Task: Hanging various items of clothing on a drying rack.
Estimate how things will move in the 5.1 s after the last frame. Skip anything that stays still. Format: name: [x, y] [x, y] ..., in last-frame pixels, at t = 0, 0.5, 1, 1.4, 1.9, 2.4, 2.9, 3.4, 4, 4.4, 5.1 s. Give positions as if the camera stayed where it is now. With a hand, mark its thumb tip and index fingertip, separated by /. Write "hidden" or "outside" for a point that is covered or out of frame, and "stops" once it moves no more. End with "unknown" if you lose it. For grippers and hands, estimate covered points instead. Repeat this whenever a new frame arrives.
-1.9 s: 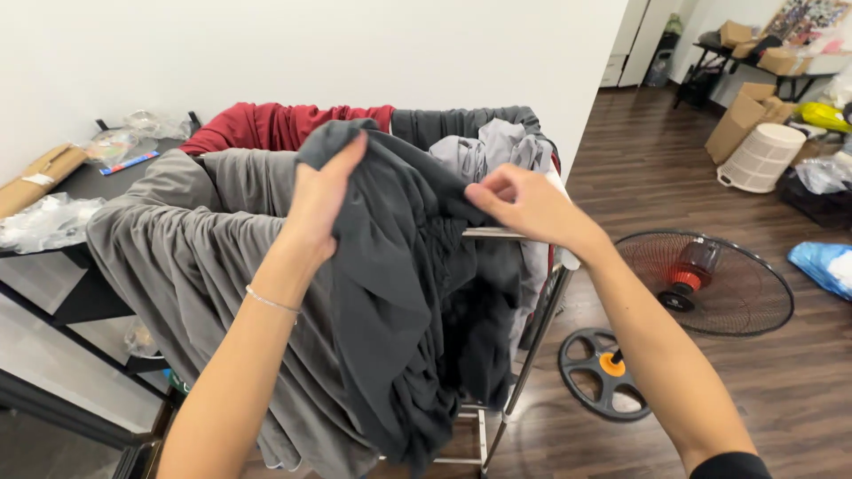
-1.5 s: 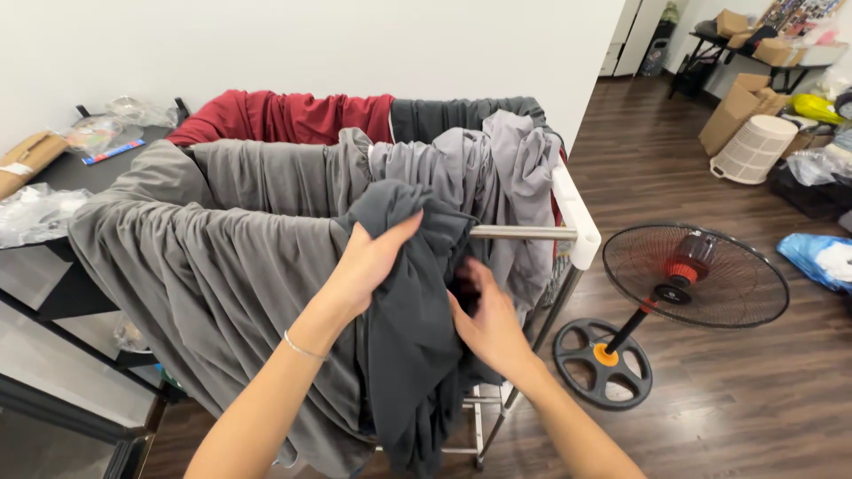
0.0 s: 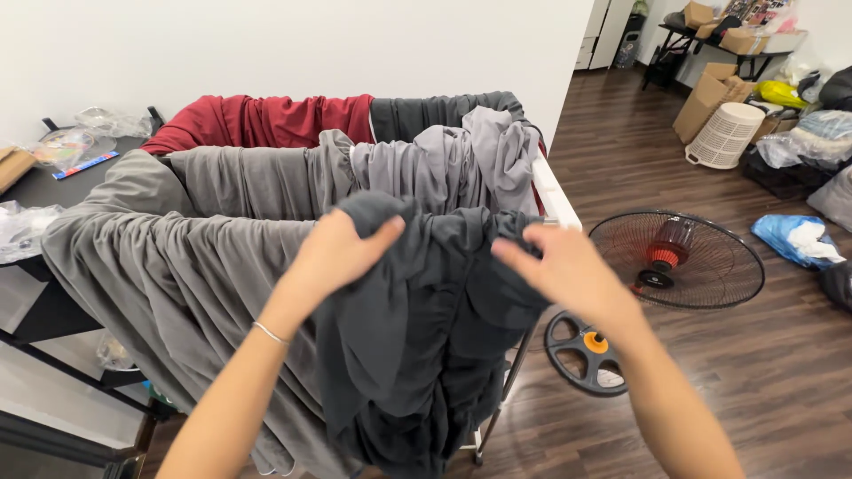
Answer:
dark gray sheet: [419, 326] [437, 324] [450, 266] [446, 318] [456, 277] [439, 316] [460, 307] [441, 324] [401, 292] [401, 309] [386, 313]
left hand: [397, 222]/[378, 220] [418, 222]/[428, 230] [324, 148]/[340, 167] [409, 193]/[417, 217] [281, 174]/[273, 209] [401, 186]/[394, 167] [360, 174]/[336, 195] [349, 196]/[300, 177] [456, 339]/[443, 308] [394, 348]/[376, 324] [297, 392]/[277, 374]
right hand: [505, 241]/[535, 246] [472, 281]/[493, 253] [632, 148]/[639, 158] [474, 243]/[492, 208] [717, 117]/[707, 120] [472, 235]/[487, 188] [566, 166]/[569, 168] [546, 199]/[571, 201] [546, 337]/[540, 271] [465, 372]/[499, 302] [481, 323]/[497, 300]

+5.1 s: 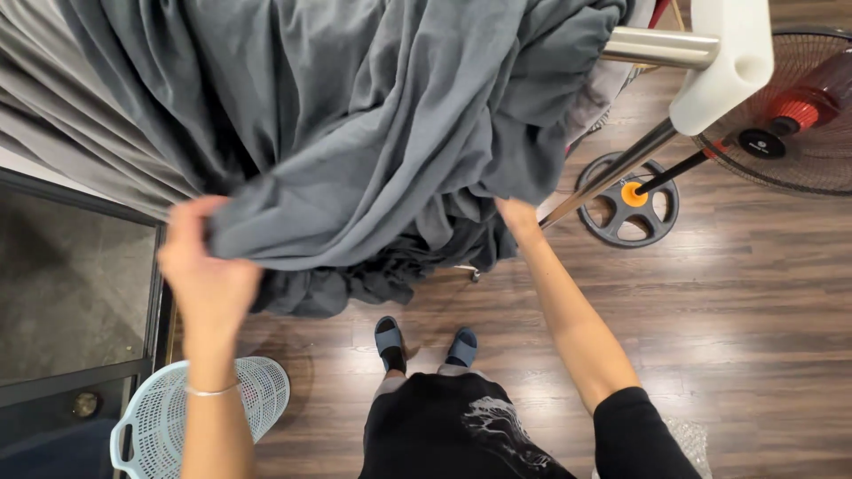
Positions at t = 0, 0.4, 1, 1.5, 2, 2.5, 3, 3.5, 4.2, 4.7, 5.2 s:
dark gray sheet: [373, 146] [380, 135] [384, 148] [390, 135] [377, 143] [381, 162] [384, 156] [392, 151] [408, 157] [395, 145] [426, 185]
left hand: [249, 231]/[219, 209] [409, 267]/[356, 215] [324, 260]/[318, 237] [434, 262]/[386, 224] [312, 255]/[301, 239] [252, 289]/[241, 265] [221, 287]/[210, 262] [298, 289]/[291, 259] [393, 300]/[387, 275] [448, 197]/[408, 149] [574, 201]/[582, 142]
right hand: [496, 171]/[522, 145] [441, 251]/[482, 223] [458, 250]/[526, 232] [460, 250]/[463, 232] [484, 250]/[494, 231] [452, 222]/[452, 208] [479, 191]/[503, 169] [472, 227]/[477, 218] [476, 232]/[479, 213] [476, 177]/[523, 112] [581, 108]/[605, 131]

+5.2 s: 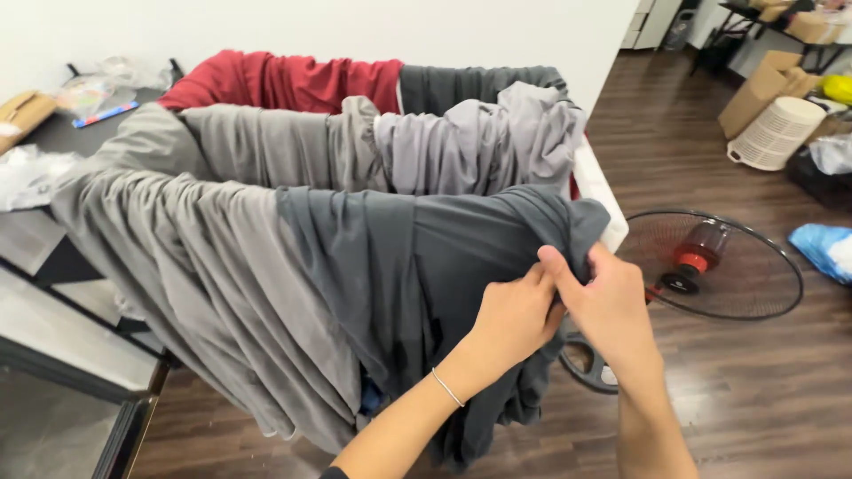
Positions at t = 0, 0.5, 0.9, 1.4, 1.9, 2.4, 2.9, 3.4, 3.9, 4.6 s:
dark gray sheet: [453, 299] [455, 298] [469, 289] [526, 274] [526, 274] [526, 274] [526, 274] [526, 274] hidden hidden
left hand: [558, 305]/[555, 266] [346, 257]/[319, 249] [387, 241]/[386, 235] [390, 353]/[366, 311] outside outside outside outside outside outside
right hand: [551, 244]/[568, 258] [590, 236]/[599, 273] [571, 247]/[587, 245] [438, 361]/[462, 318] outside outside outside outside outside outside

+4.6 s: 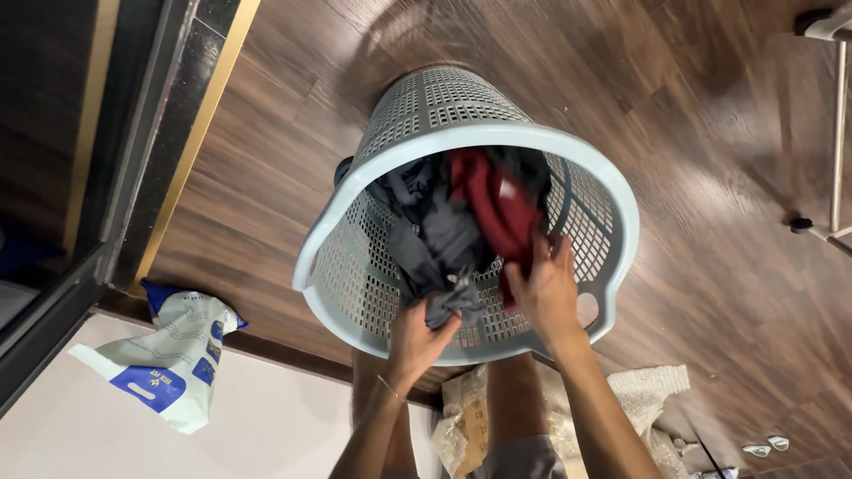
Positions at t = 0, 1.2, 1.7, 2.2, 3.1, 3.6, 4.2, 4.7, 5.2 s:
red cloth: [499, 210] [456, 245] [435, 283] [455, 275] [435, 331] [450, 316] [413, 320] [443, 365] [546, 352]
gray cloth: [437, 253] [430, 335] [408, 384] [359, 278] [442, 197] stops
blue cloth: [489, 266] [489, 266] [489, 266] [489, 266] [489, 266] [629, 327] [798, 286] stops
left hand: [457, 312]/[452, 297] [416, 300]/[406, 282] [405, 322]/[389, 263] [427, 321]/[414, 297] [393, 380]/[372, 351] [384, 376]/[368, 351] [328, 396]/[344, 397] [348, 408]/[357, 382] [455, 374]/[435, 344]
right hand: [505, 266]/[528, 234] [449, 258]/[499, 209] [433, 313]/[423, 303] [459, 204]/[487, 180] [491, 288]/[478, 279] [603, 347]/[610, 321] [519, 328]/[537, 284] [544, 293]/[546, 288] [670, 391]/[643, 348]

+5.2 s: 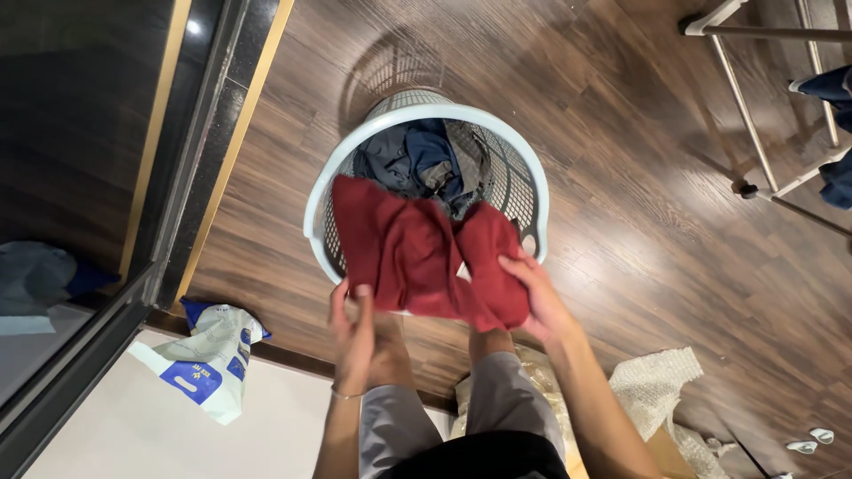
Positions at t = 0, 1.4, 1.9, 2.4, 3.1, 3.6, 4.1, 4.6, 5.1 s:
red cloth: [426, 259] [647, 132] outside [742, 459] hidden hidden hidden hidden outside
red cloth: hidden [372, 211] [365, 118] [351, 84] [371, 165] [395, 160] stops
left hand: [363, 285]/[358, 275] [524, 222]/[447, 125] [588, 292]/[556, 251] [693, 466]/[723, 417] unknown
right hand: [504, 259]/[492, 239] [764, 296]/[803, 243] unknown

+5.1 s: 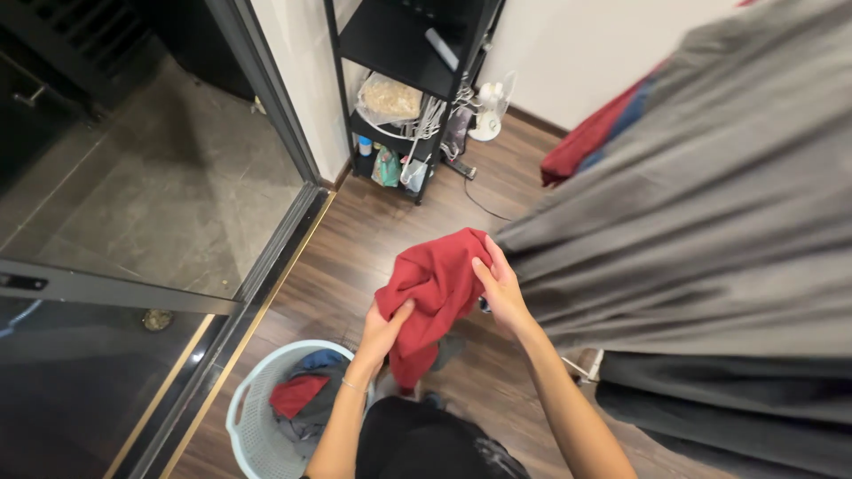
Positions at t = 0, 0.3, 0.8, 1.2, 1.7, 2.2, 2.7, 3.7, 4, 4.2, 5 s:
red cloth: [429, 293] [403, 240] [362, 179] [365, 172] [359, 175] [363, 167] [367, 173] [367, 179] [365, 179] [363, 183] [355, 185]
white wire hanger: hidden hidden [435, 140] [447, 145] [452, 123] [449, 115] [418, 106] [402, 102] [410, 97] [416, 96] [432, 170]
white wire hanger: hidden hidden hidden hidden hidden hidden hidden [396, 116] [387, 126] [381, 120] [424, 152]
left hand: [407, 301]/[405, 289] [392, 243]/[379, 227] [366, 191]/[349, 182] [369, 184]/[349, 177] [363, 187]/[348, 177] [366, 176]/[352, 173] [371, 180]/[355, 177] [372, 189]/[359, 179] [367, 186]/[355, 179] [365, 194]/[352, 186] [346, 186]/[338, 175]
right hand: [475, 259]/[480, 235] [437, 226]/[439, 220] [438, 194]/[435, 196] [434, 169]/[434, 174] [446, 134]/[438, 142] [450, 128]/[448, 127] [427, 112]/[424, 112] [427, 99]/[426, 110] [429, 108]/[424, 114] [428, 111]/[424, 114] [449, 212]/[442, 210]

